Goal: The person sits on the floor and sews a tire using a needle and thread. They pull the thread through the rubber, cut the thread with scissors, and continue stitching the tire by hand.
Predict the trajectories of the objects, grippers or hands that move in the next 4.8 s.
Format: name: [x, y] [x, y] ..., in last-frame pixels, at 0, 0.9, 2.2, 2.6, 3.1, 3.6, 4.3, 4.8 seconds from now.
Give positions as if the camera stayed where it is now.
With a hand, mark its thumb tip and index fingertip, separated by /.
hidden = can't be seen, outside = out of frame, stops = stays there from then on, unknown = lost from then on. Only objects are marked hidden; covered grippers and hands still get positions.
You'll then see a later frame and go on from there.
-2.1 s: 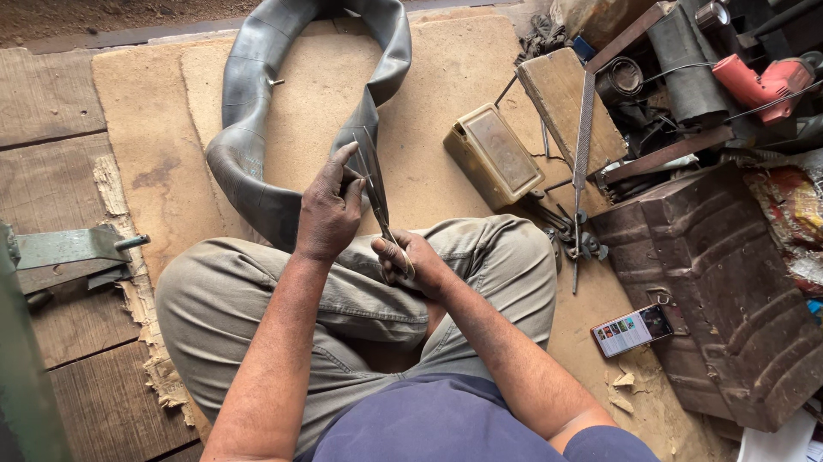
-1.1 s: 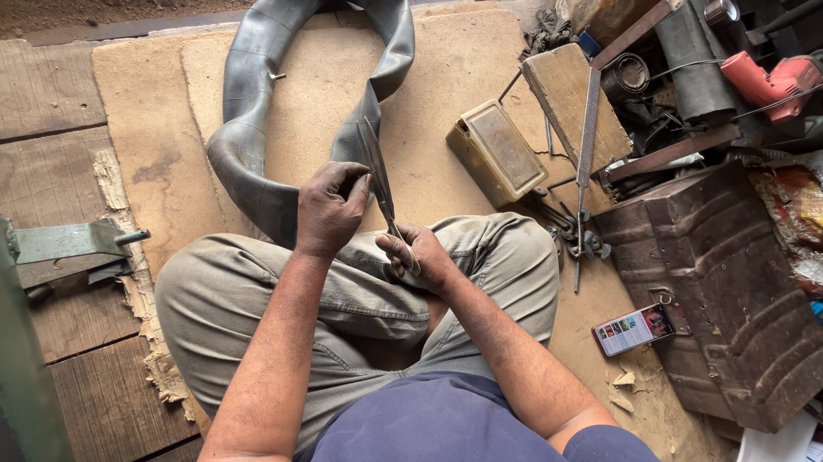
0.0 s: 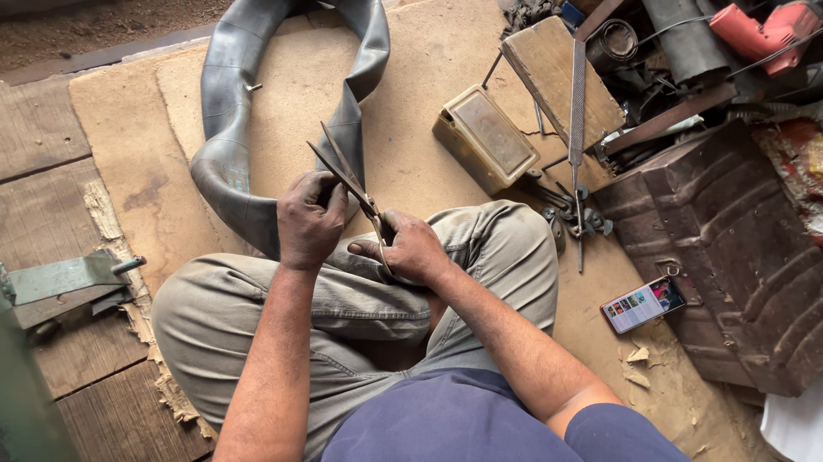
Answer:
brass-handled metal scissors: [368, 207] [414, 171] [494, 152] stops
sewing needle: hidden hidden hidden hidden [389, 168] [381, 168] [370, 175] [371, 176]
thin sewing thread: hidden hidden hidden hidden [349, 184] [376, 175] [367, 181] [369, 182]
left hand: [341, 184]/[341, 182] [339, 181]/[336, 184] [274, 124]/[278, 119] [153, 110]/[153, 115] [264, 196]/[264, 195] [283, 185]/[283, 185] [363, 187]/[367, 183] [365, 188]/[365, 191]
right hand: [350, 251]/[387, 240] [388, 205]/[412, 216] [349, 224]/[343, 222] [375, 190]/[364, 186] [407, 161]/[404, 162] [399, 161]/[394, 161] [390, 166]/[381, 172] [389, 167]/[378, 173]

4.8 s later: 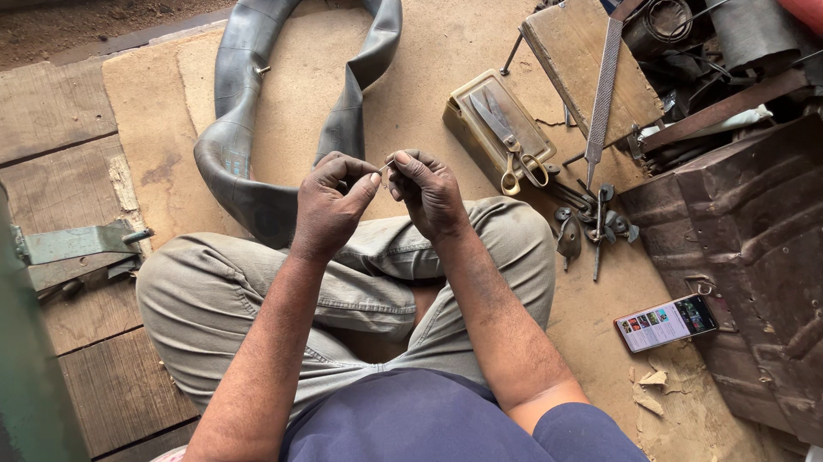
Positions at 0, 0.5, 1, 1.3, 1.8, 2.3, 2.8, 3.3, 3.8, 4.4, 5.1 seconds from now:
thin sewing thread: [382, 171] [380, 173] [377, 176] [371, 171] [358, 166] [361, 169] stops
left hand: [376, 176]/[376, 180] [372, 174]/[370, 182] [364, 172]/[360, 180] [350, 166]/[354, 169] [316, 155]/[324, 157] [315, 166]/[322, 168] [328, 174]/[331, 178] [318, 160]/[321, 165] stops
right hand: [405, 157]/[393, 162] [400, 157]/[389, 161] [402, 157]/[392, 161] [397, 159]/[391, 162] [400, 157]/[394, 161] [407, 154]/[405, 155] stops

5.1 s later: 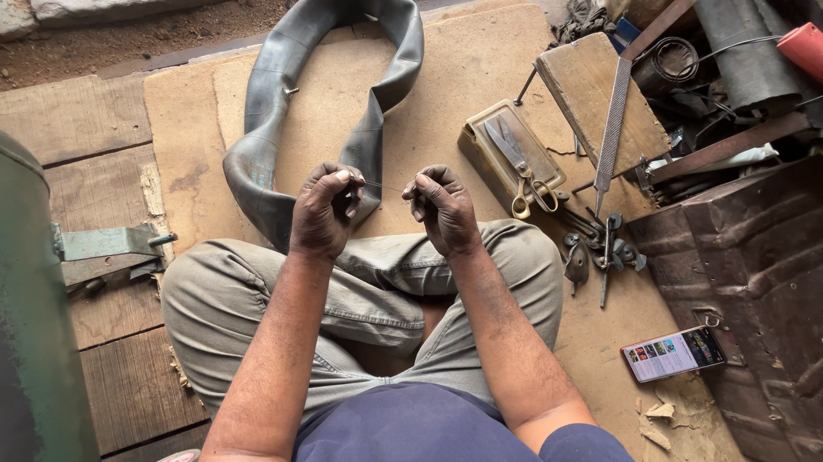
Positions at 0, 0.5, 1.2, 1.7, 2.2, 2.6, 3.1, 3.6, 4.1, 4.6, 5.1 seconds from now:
sewing needle: [408, 189] hidden hidden hidden hidden hidden hidden [423, 174] hidden hidden hidden
thin sewing thread: [383, 186] [381, 182] [390, 200] [380, 193] [372, 189] [366, 185] [393, 182] [421, 179] [422, 190] [413, 196] [416, 192]
left hand: [341, 174]/[343, 178] [343, 173]/[346, 176] [352, 217]/[352, 215] [318, 214]/[318, 214] [284, 203]/[286, 204] [281, 204]/[283, 206] [240, 180]/[220, 155] [419, 184]/[415, 187] [399, 210]/[404, 217] [382, 219]/[386, 224] [374, 221]/[377, 226]
right hand: [424, 178]/[423, 177] [422, 179]/[421, 180] [441, 169]/[442, 168] [457, 163]/[459, 164] [462, 161]/[462, 160] [463, 161]/[463, 158] [453, 159]/[454, 159] [437, 168]/[436, 165] [458, 155]/[456, 153] [455, 163]/[448, 157] [467, 157]/[462, 155]

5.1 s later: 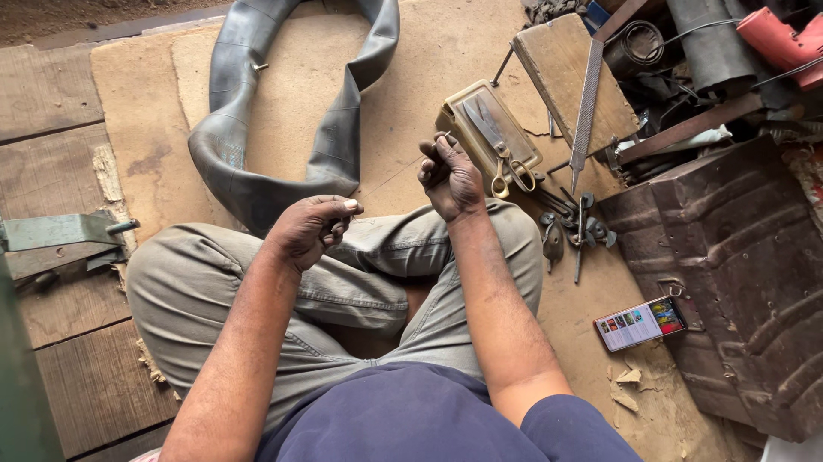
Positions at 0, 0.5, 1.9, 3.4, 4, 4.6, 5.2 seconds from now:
thin sewing thread: [395, 175] [391, 164] [369, 162] [293, 139] [354, 158] stops
left hand: [352, 204]/[356, 210] [346, 206]/[351, 212] [299, 199]/[306, 204] [131, 49]/[132, 45] [258, 179]/[254, 186] [273, 177]/[270, 185] [282, 176]/[272, 178]
right hand: [445, 139]/[440, 137] [443, 111]/[440, 112] [468, 110]/[465, 110] [404, 172]/[394, 171] [471, 121]/[463, 117] [473, 122]/[470, 120] [469, 124]/[466, 124]

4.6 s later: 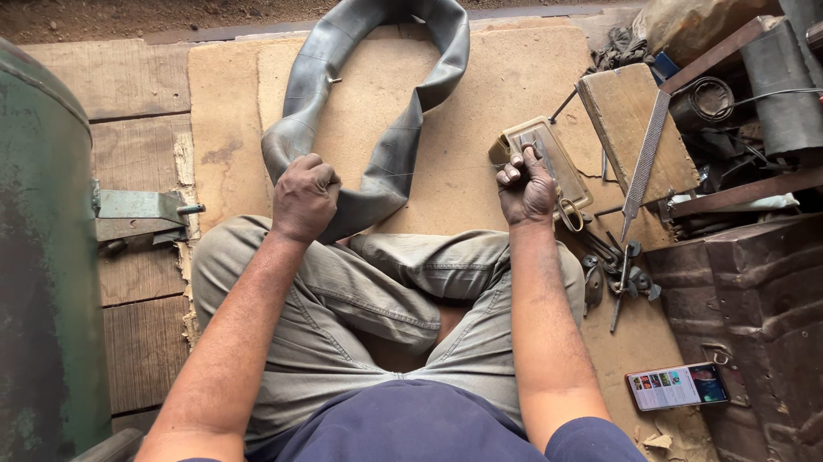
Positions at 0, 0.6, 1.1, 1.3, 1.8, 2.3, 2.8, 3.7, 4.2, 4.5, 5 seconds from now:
thin sewing thread: [410, 173] [412, 171] [424, 152] [424, 151] [418, 165] [420, 166] [418, 174] [412, 170] [412, 161] [419, 155] [441, 103]
left hand: [336, 178]/[332, 185] [345, 178]/[336, 179] [347, 146]/[333, 142] [346, 140]/[327, 131] [342, 167]/[346, 160] [328, 164]/[324, 165] [359, 180]/[358, 179] [387, 182]/[390, 183] [376, 175]/[376, 178] [386, 177]/[386, 179] [404, 185]/[408, 184]
right hand: [530, 149]/[528, 147] [525, 150]/[522, 150] [520, 151]/[519, 150] [524, 150]/[523, 149] [529, 152]/[527, 151] [534, 152]/[533, 150] [496, 151]/[491, 150] [433, 154]/[429, 153] [455, 134]/[451, 129] [492, 52]/[491, 43] outside

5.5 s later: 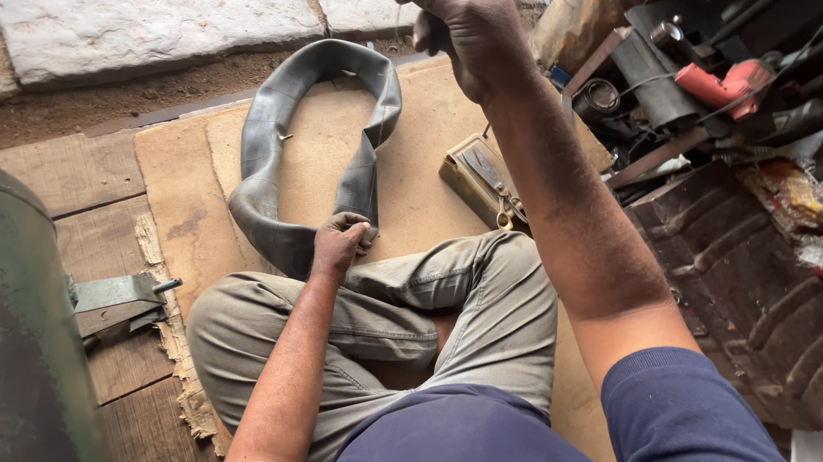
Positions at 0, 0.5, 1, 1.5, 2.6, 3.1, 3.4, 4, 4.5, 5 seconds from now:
thin sewing thread: [382, 122] [379, 135] hidden hidden hidden hidden hidden [403, 194] [408, 167] [418, 148]
left hand: [366, 223]/[368, 222] [341, 222]/[338, 197] [285, 194]/[279, 175] [180, 272]/[174, 253] [209, 207]/[161, 171] [333, 236]/[293, 201] [407, 210]/[393, 180] [396, 215]/[403, 219] [384, 229]/[392, 232] [386, 229]/[391, 234]
right hand: outside [425, 24]/[425, 37] [403, 127]/[398, 123] [412, 189]/[410, 188] [424, 226]/[413, 220] [422, 194]/[415, 190] [409, 195]/[405, 193] [416, 167]/[410, 168] [431, 99]/[422, 99] [460, 50]/[453, 47]

